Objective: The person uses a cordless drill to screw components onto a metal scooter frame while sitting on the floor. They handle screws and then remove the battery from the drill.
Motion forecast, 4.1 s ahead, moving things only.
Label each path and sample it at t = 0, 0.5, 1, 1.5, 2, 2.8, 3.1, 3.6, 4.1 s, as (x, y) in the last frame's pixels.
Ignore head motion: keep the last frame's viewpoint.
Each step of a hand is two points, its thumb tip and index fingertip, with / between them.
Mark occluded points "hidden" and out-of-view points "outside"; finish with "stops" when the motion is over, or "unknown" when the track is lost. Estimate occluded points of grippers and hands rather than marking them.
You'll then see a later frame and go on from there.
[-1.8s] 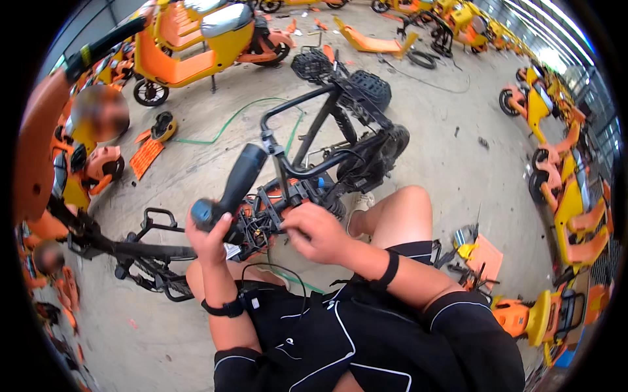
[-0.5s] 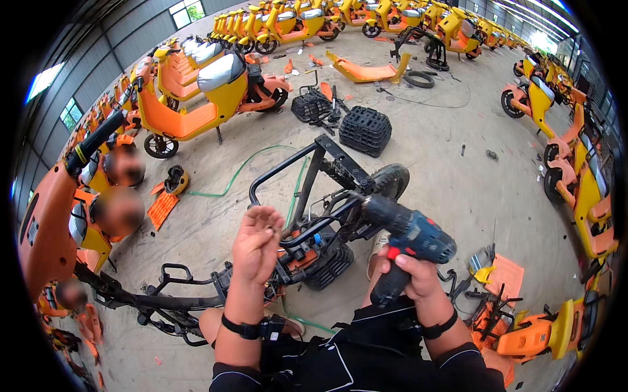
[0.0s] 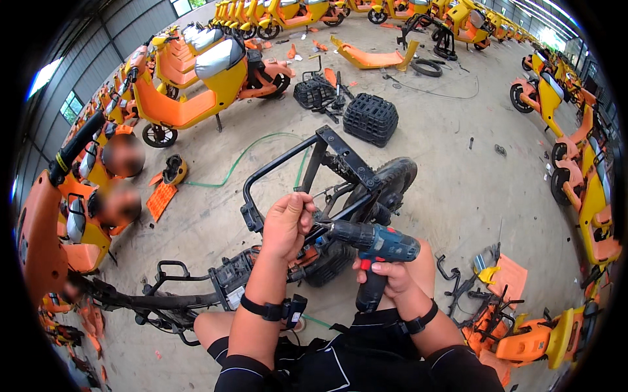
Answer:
blue and black cordless drill: (381, 244) (383, 232) (387, 238) (388, 235) (388, 235) (387, 235) (406, 208) (371, 60) (325, 70)
small metal screw: (314, 218) (324, 207) (324, 211) (328, 212) (328, 211) (327, 215) (330, 187) (329, 115) hidden
left hand: (294, 194)/(309, 198) (311, 207)/(319, 193) (315, 207)/(325, 200) (320, 211)/(328, 202) (320, 208)/(327, 201) (321, 214)/(329, 205) (323, 193)/(331, 182) (330, 120)/(331, 111) (326, 132)/(325, 126)
right hand: (375, 267)/(361, 246) (377, 257)/(367, 239) (375, 260)/(366, 238) (382, 257)/(367, 241) (380, 258)/(366, 242) (386, 257)/(366, 249) (402, 233)/(386, 222) (377, 94)/(376, 84) (340, 92)/(348, 77)

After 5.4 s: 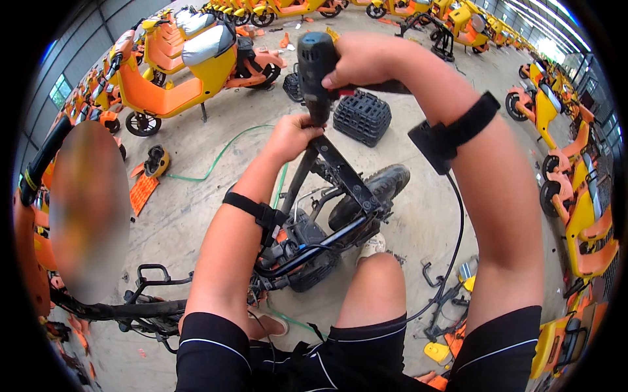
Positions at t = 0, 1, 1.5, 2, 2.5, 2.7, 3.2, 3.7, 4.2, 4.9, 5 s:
left hand: (319, 132)/(321, 128) (309, 116)/(297, 96) (332, 36)/(324, 38) (336, 32)/(326, 38) (335, 33)/(326, 38) (336, 33)/(327, 38) (329, 35)/(321, 39) (330, 35)/(322, 38) (334, 38)/(326, 40) (331, 38)/(323, 41) (330, 39)/(321, 41)
right hand: (329, 85)/(340, 73) (318, 91)/(332, 72) (329, 96)/(336, 75) (347, 75)/(343, 64) (348, 76)/(343, 67) (348, 77)/(344, 67) (343, 72)/(341, 67) stops

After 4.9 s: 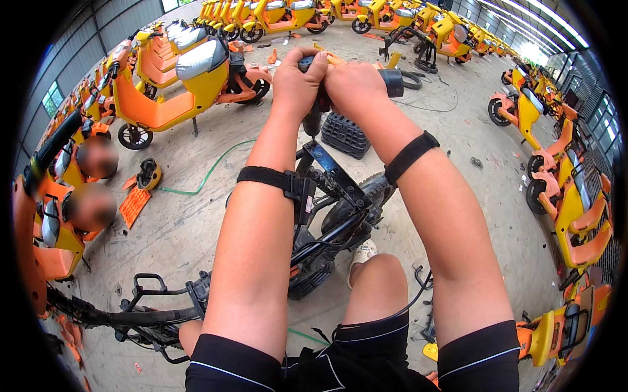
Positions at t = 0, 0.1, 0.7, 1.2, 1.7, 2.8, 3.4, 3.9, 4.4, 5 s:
blue and black cordless drill: (316, 93) (315, 94) (317, 81) (313, 79) (315, 79) (317, 90) (315, 92) (310, 87) (330, 84) (367, 62)
left hand: (327, 55)/(320, 57) (326, 55)/(318, 57) (330, 56)/(316, 57) (327, 54)/(311, 56) (332, 56)/(314, 56) (329, 56)/(319, 57) (325, 55)/(316, 55) (276, 96)/(251, 77) (236, 276)/(235, 270) (245, 270)/(245, 265)
right hand: (335, 84)/(335, 84) (335, 85)/(335, 83) (331, 93)/(330, 76) (326, 89)/(320, 73) (325, 93)/(318, 74) (337, 98)/(336, 81) (338, 96)/(334, 80) (336, 89)/(335, 85) (348, 108)/(355, 92) (362, 99)/(380, 81)

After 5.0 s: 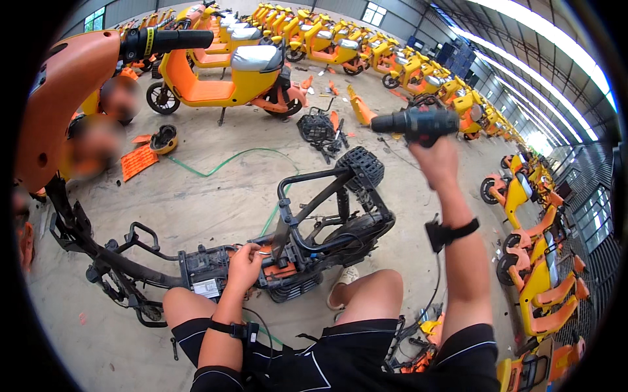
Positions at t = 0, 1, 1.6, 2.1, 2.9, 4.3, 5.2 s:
blue and black cordless drill: (422, 123) (281, 282) (300, 302) (303, 309) (300, 319) (371, 241) (394, 138)
left hand: (257, 253)/(258, 249) (255, 299)/(244, 259) (248, 280)/(267, 281) (262, 291)/(275, 288) (270, 299)/(273, 298) (307, 296)/(296, 262) (286, 275)/(284, 265)
right hand: (412, 145)/(425, 138) (272, 301)/(279, 282) (289, 329)/(278, 316) (294, 333)/(287, 326) (291, 342)/(284, 332) (358, 265)/(365, 240) (399, 160)/(410, 147)

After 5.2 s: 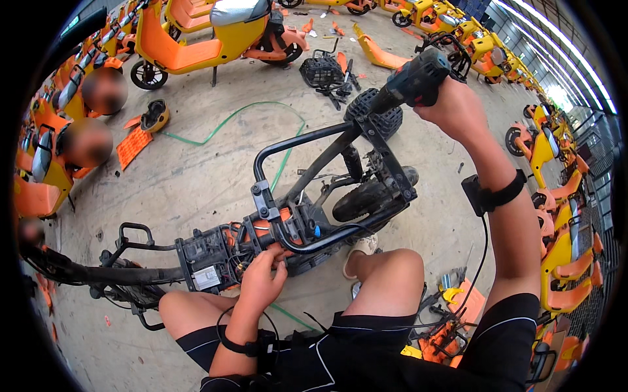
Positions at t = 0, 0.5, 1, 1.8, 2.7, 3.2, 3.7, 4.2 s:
blue and black cordless drill: (414, 80) (394, 65) (365, 63) (386, 63) (390, 72) (404, 52) (398, 48) (390, 52)
left hand: (284, 265)/(281, 253) (288, 268)/(286, 255) (283, 272)/(282, 261) (276, 280)/(283, 278) (415, 30)/(400, 33) (416, 38)/(403, 42) (413, 35)/(401, 35) (409, 36)/(399, 34)
right hand: (422, 110)/(437, 93) (413, 98)/(421, 84) (391, 91)/(400, 74) (412, 92)/(417, 74) (406, 74)/(408, 64) (392, 64)/(393, 47) (387, 56)/(388, 41) (386, 57)/(383, 42)

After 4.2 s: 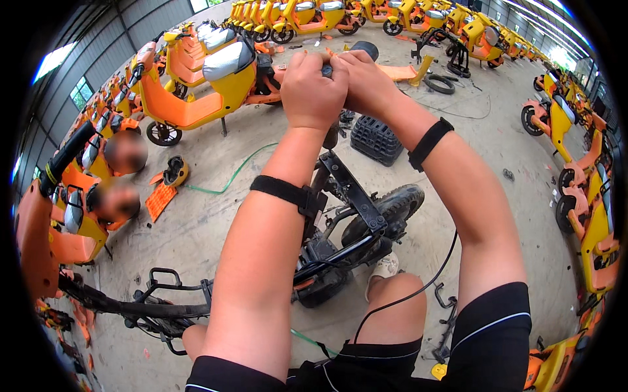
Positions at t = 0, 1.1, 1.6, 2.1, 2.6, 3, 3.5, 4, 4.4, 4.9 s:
blue and black cordless drill: (332, 82) (338, 95) (337, 100) (331, 103) (340, 105) (311, 175) (301, 294) (284, 301) (278, 297) (265, 306)
left hand: (337, 61)/(329, 62) (345, 55)/(333, 69) (339, 52)/(335, 65) (323, 58)/(325, 68) (336, 62)/(330, 68) (461, 183)/(442, 146) (246, 318)/(241, 304) (252, 312)/(257, 296) (247, 304)/(247, 287) (242, 311)/(239, 300)
right hand: (335, 87)/(327, 73) (367, 109)/(367, 96) (364, 107)/(367, 99) (347, 101)/(352, 97) (357, 92)/(359, 91) (346, 193)/(372, 156) (296, 320)/(299, 294) (282, 319)/(287, 317) (274, 315)/(280, 312) (265, 326)/(271, 312)

